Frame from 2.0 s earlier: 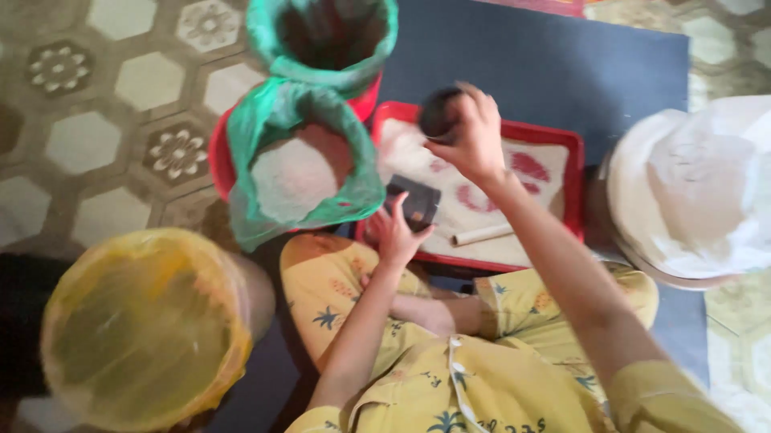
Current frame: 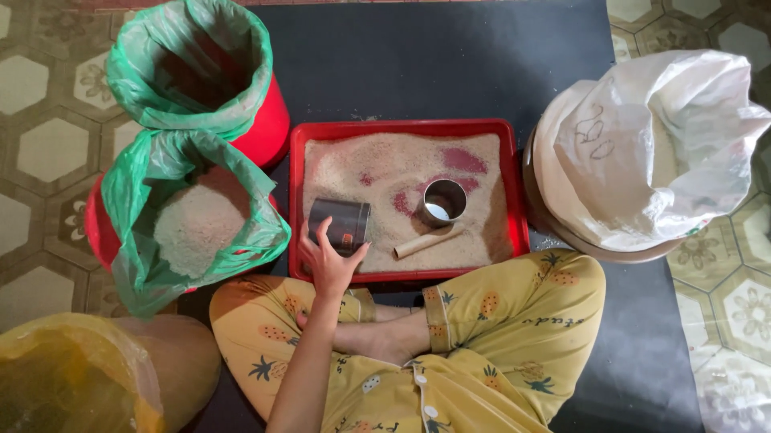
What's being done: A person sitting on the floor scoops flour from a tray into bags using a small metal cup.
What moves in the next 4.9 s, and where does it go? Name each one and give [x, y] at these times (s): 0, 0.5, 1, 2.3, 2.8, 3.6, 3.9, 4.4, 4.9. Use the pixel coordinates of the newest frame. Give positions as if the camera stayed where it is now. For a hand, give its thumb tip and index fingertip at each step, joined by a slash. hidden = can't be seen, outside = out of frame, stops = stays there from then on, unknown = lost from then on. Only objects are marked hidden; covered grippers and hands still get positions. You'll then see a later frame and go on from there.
dark grey metal cup with logo: [340, 225] [338, 222] [338, 224] [339, 234] [335, 225] [361, 226] [355, 232] [343, 218] [380, 213]
small shiny tin can: [443, 202] [443, 202] [443, 202] [389, 156] [424, 178] [445, 190] [428, 196] [470, 210] [435, 215]
left hand: [369, 246]/[330, 218] [368, 244]/[330, 217] [367, 245]/[328, 218] [369, 256]/[329, 228] [369, 242]/[328, 219] [355, 226]/[328, 231] [357, 233]/[319, 233] [375, 232]/[342, 206] [379, 215]/[344, 214]

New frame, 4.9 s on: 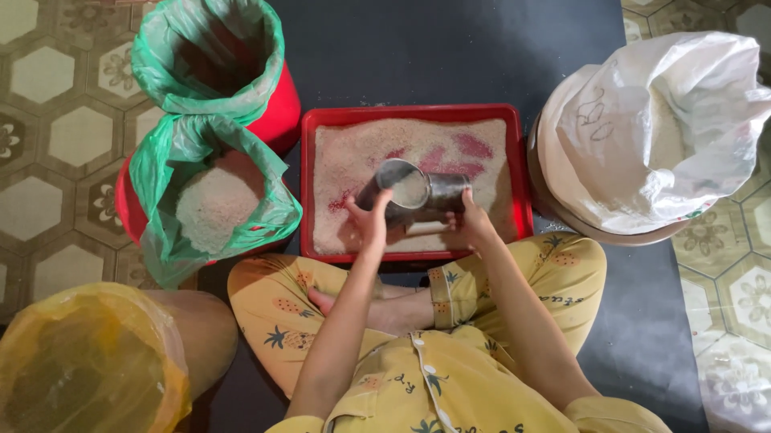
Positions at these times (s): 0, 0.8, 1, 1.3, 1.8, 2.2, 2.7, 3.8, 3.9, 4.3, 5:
dark grey metal cup with logo: [394, 189] [363, 150] [376, 138] [378, 137] [356, 218] [355, 214] [355, 210] [358, 214] [359, 215] [356, 210] [360, 216]
small shiny tin can: [447, 192] [410, 177] [410, 177] [410, 177] [410, 177] [410, 177] [406, 170] [231, 142] [228, 137] [291, 111] [347, 156]
short beige leveling tube: [434, 226] [434, 226] [434, 221] [437, 221] [417, 154] [412, 188] [416, 221] stops
left hand: [393, 190]/[359, 190] [394, 179]/[357, 139] [401, 175]/[397, 137] [401, 173]/[403, 142] [384, 234]/[348, 207] [386, 230]/[348, 203] [386, 226]/[349, 200] [390, 225]/[351, 202] [389, 226]/[351, 202] [385, 226]/[350, 202] [391, 233]/[355, 207]
right hand: [466, 185]/[457, 202] [431, 216]/[440, 192] [443, 227]/[442, 211] [443, 228]/[439, 214] [422, 167]/[424, 152] [429, 192]/[418, 179] [394, 194]/[422, 147] [218, 165]/[191, 155] [217, 162]/[187, 154] [320, 141]/[292, 99] [360, 171]/[363, 165]

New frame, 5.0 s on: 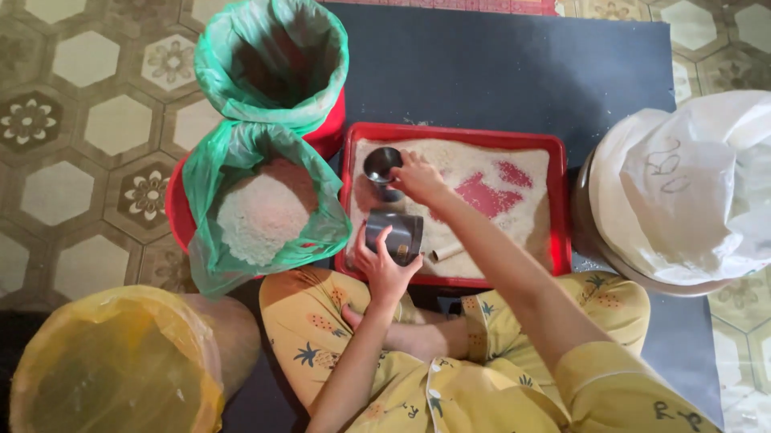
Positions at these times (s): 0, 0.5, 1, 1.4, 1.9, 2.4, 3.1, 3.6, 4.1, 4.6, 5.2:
dark grey metal cup with logo: [394, 236] [393, 220] [422, 214] [405, 202] [404, 178] [431, 166] [378, 234] [380, 232] [378, 232] [383, 232] [386, 229]
small shiny tin can: [384, 172] [518, 179] [471, 219] [501, 188] [443, 211] [443, 211] [443, 211] [443, 211] [433, 206] [480, 159] [292, 113]
short beige leveling tube: [453, 250] [453, 250] [453, 250] [453, 250] [453, 250] [444, 250] [444, 191] [457, 242] stops
left hand: [423, 256]/[391, 226] [421, 239]/[391, 209] [452, 227]/[413, 203] [396, 199]/[368, 202] [434, 201]/[393, 161] [443, 205]/[463, 176] [405, 252]/[371, 223] [407, 252]/[372, 220] [404, 253]/[370, 221] [410, 251]/[376, 221] [412, 249]/[379, 219]
right hand: [392, 187]/[396, 181] [518, 186]/[527, 194] [484, 222]/[484, 235] [492, 200]/[501, 198] [442, 245]/[450, 228] [445, 250]/[443, 238] [453, 204]/[451, 190] [459, 246]/[458, 224] [417, 228]/[442, 179] [473, 164]/[540, 133] [306, 135]/[225, 155]

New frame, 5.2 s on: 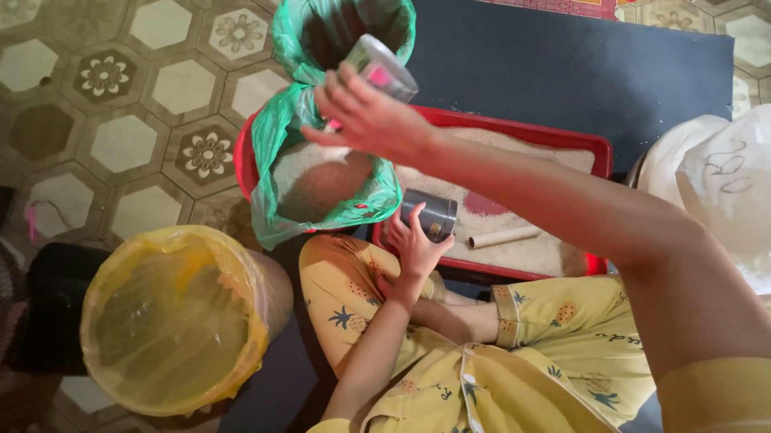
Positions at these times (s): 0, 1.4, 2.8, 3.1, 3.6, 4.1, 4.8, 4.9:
dark grey metal cup with logo: [429, 214] [422, 217] [471, 190] [452, 172] [464, 167] [490, 149] [426, 219] [427, 218]
small shiny tin can: [373, 78] [438, 142] [530, 203] [552, 187] [492, 200] stops
short beige leveling tube: [504, 236] [504, 236] [504, 236] [504, 236] [504, 236] [495, 238] [500, 176] [494, 172]
left hand: [452, 237]/[423, 204] [447, 242]/[419, 206] [464, 186]/[431, 178] [445, 166]/[407, 160] [487, 198]/[462, 149] [492, 195]/[527, 168] [450, 240]/[423, 206] [452, 241]/[426, 208]
right hand: [374, 107]/[301, 117] [445, 156]/[450, 145] [540, 204]/[529, 215] [529, 195]/[536, 200] [492, 242]/[501, 228] [491, 245]/[492, 230] [497, 190]/[503, 176] [494, 186]/[495, 174]

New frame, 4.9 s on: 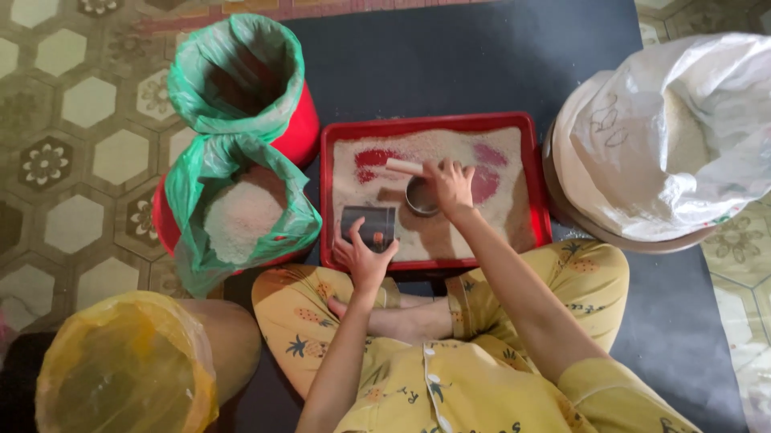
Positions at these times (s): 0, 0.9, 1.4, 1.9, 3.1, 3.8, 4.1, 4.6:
dark grey metal cup with logo: [367, 227] [375, 229] [356, 231] [347, 236] [364, 229] [384, 186] [416, 196] [384, 181]
small shiny tin can: [423, 196] [433, 193] [339, 143] [255, 183] [415, 183] [465, 179] [468, 210] [462, 165]
short beige leveling tube: [418, 170] [433, 233] stops
left hand: [397, 244]/[363, 218] [401, 246]/[367, 220] [402, 240]/[364, 217] [404, 241]/[366, 218] [399, 250]/[367, 223] [414, 205]/[379, 177] [443, 207]/[403, 185] [374, 184]/[351, 185]
right hand: [430, 181]/[427, 169] [415, 210]/[436, 197] [329, 172]/[364, 95] [262, 176]/[219, 161] [422, 200]/[429, 193] [466, 191]/[481, 195] [481, 210]/[480, 224] [456, 187]/[468, 183]

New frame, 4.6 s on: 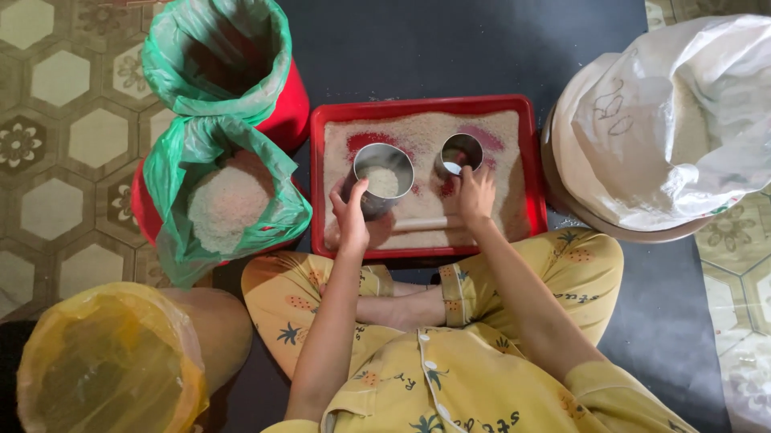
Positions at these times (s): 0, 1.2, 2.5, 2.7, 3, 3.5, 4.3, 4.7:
dark grey metal cup with logo: [379, 176] [378, 159] [356, 214] [349, 214] stops
small shiny tin can: [459, 156] [417, 177] [417, 177] [417, 173] [423, 172] [396, 169] [183, 211] [164, 206]
left hand: [368, 176]/[345, 177] [399, 190]/[387, 154] [388, 221]/[363, 201] [420, 189]/[399, 161] [443, 191]/[418, 148] [407, 177]/[361, 143] [157, 166]/[179, 178] [205, 201]/[161, 150]
right hand: [452, 178]/[464, 174] [446, 227]/[447, 211] [434, 236]/[438, 221] [431, 250]/[434, 228] [433, 240]/[437, 226] [430, 237]/[435, 222] stops

